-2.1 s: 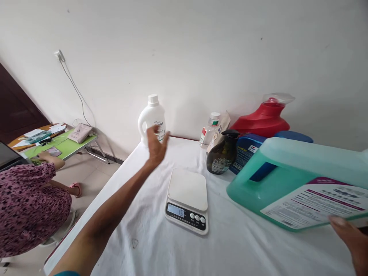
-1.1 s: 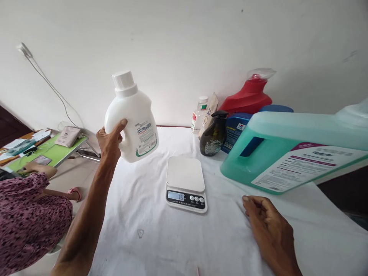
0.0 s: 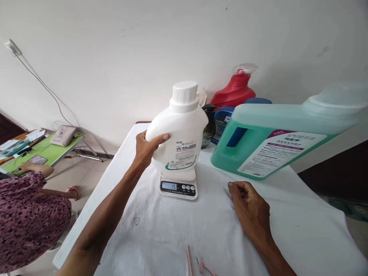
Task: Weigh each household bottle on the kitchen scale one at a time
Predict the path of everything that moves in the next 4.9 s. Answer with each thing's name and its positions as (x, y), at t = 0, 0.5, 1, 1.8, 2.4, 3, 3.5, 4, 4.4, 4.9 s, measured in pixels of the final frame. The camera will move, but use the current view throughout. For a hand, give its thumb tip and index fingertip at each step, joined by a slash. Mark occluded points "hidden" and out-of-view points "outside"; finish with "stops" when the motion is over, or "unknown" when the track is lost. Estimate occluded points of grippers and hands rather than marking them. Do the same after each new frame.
white detergent jug: (179, 134) (178, 135) (181, 133) (181, 133) (181, 133) (176, 134) (196, 130) (270, 164) (276, 163) (286, 163)
left hand: (169, 134)/(157, 142) (155, 134)/(156, 135) (147, 148)/(148, 160) (152, 151)/(150, 161) (152, 151)/(150, 161) (162, 130)/(156, 144) (196, 126)/(164, 143) (280, 157)/(250, 160) (280, 156)/(247, 162) (209, 130)/(195, 118)
right hand: (230, 183)/(230, 189) (209, 163)/(209, 169) (203, 153)/(200, 165) (200, 153)/(199, 166) (200, 153)/(199, 166) (212, 172)/(215, 181) (274, 219)/(276, 242) unknown

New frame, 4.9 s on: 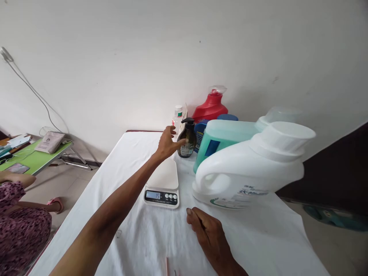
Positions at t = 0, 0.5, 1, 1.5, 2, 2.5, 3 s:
dark green pump bottle: (186, 141) (187, 140) (165, 143) (162, 159) stops
left hand: (188, 141)/(177, 130) (192, 148)/(184, 140) (173, 153)/(167, 141) (169, 171)/(161, 159) (136, 149)/(145, 156) (137, 156)/(142, 166) (140, 156)/(143, 166)
right hand: (188, 212)/(195, 232) (186, 204)/(194, 224) (185, 204)/(194, 223) (185, 203)/(190, 221) (183, 200)/(192, 221) (183, 198)/(190, 219) (183, 198)/(189, 219)

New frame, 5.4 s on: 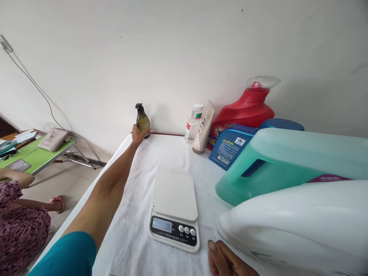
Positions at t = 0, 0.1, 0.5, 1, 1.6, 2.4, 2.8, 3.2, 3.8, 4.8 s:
beige squeeze tube: (204, 128) (204, 128) (204, 128) (198, 126) (172, 155) (178, 163) (178, 163) (178, 163) (178, 163) (157, 120)
left hand: (151, 130)/(140, 125) (150, 130)/(138, 124) (207, 142)/(194, 129) (205, 140)/(197, 134) (182, 177)/(179, 168) (150, 168)/(153, 173) (147, 173)/(148, 182) (149, 173)/(149, 183) (149, 175)/(148, 183) (168, 141)/(163, 140)

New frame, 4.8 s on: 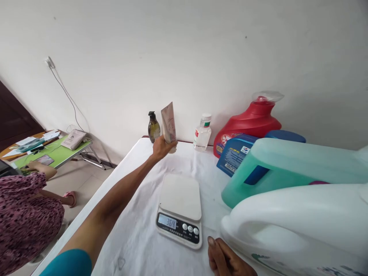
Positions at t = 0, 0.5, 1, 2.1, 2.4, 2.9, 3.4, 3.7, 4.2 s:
small clear bottle with white cap: (202, 133) (202, 133) (202, 133) (183, 153) (182, 176) stops
left hand: (178, 146)/(173, 145) (173, 136)/(168, 135) (193, 137)/(181, 128) (196, 172)/(186, 156) (193, 195)/(185, 172) (171, 179)/(169, 169) (146, 172)/(152, 178) (149, 172)/(153, 179) (150, 173)/(153, 180)

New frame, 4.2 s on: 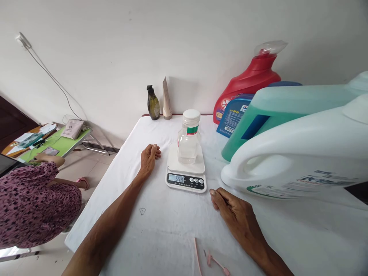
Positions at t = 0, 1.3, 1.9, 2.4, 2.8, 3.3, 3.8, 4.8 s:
white detergent jug: (305, 153) (305, 153) (305, 153) (305, 153) (305, 153) (320, 154) (245, 101) (186, 123)
small clear bottle with white cap: (189, 138) (186, 137) (182, 101) (181, 95) (180, 100) stops
left hand: (156, 143)/(159, 150) (201, 144)/(187, 133) (191, 105)/(179, 102) (191, 103)/(179, 95) (310, 131)/(269, 120) (358, 149)/(279, 140) (240, 95)/(201, 103) (175, 116)/(161, 120)

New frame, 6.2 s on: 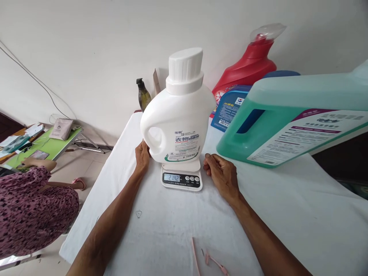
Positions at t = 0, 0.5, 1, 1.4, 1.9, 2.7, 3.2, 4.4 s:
white detergent jug: (181, 117) (181, 117) (181, 117) (181, 117) (181, 117) (149, 104) (129, 103) (148, 96)
large jug of green liquid: (293, 123) (293, 123) (293, 123) (293, 123) (293, 123) (293, 123) (293, 123) (273, 123)
left hand: (147, 137)/(145, 152) (149, 140)/(146, 151) (151, 142)/(147, 152) (150, 142)/(147, 152) (130, 129)/(146, 137) (126, 95)/(125, 119) (110, 95)/(112, 115) (309, 107)/(266, 114)

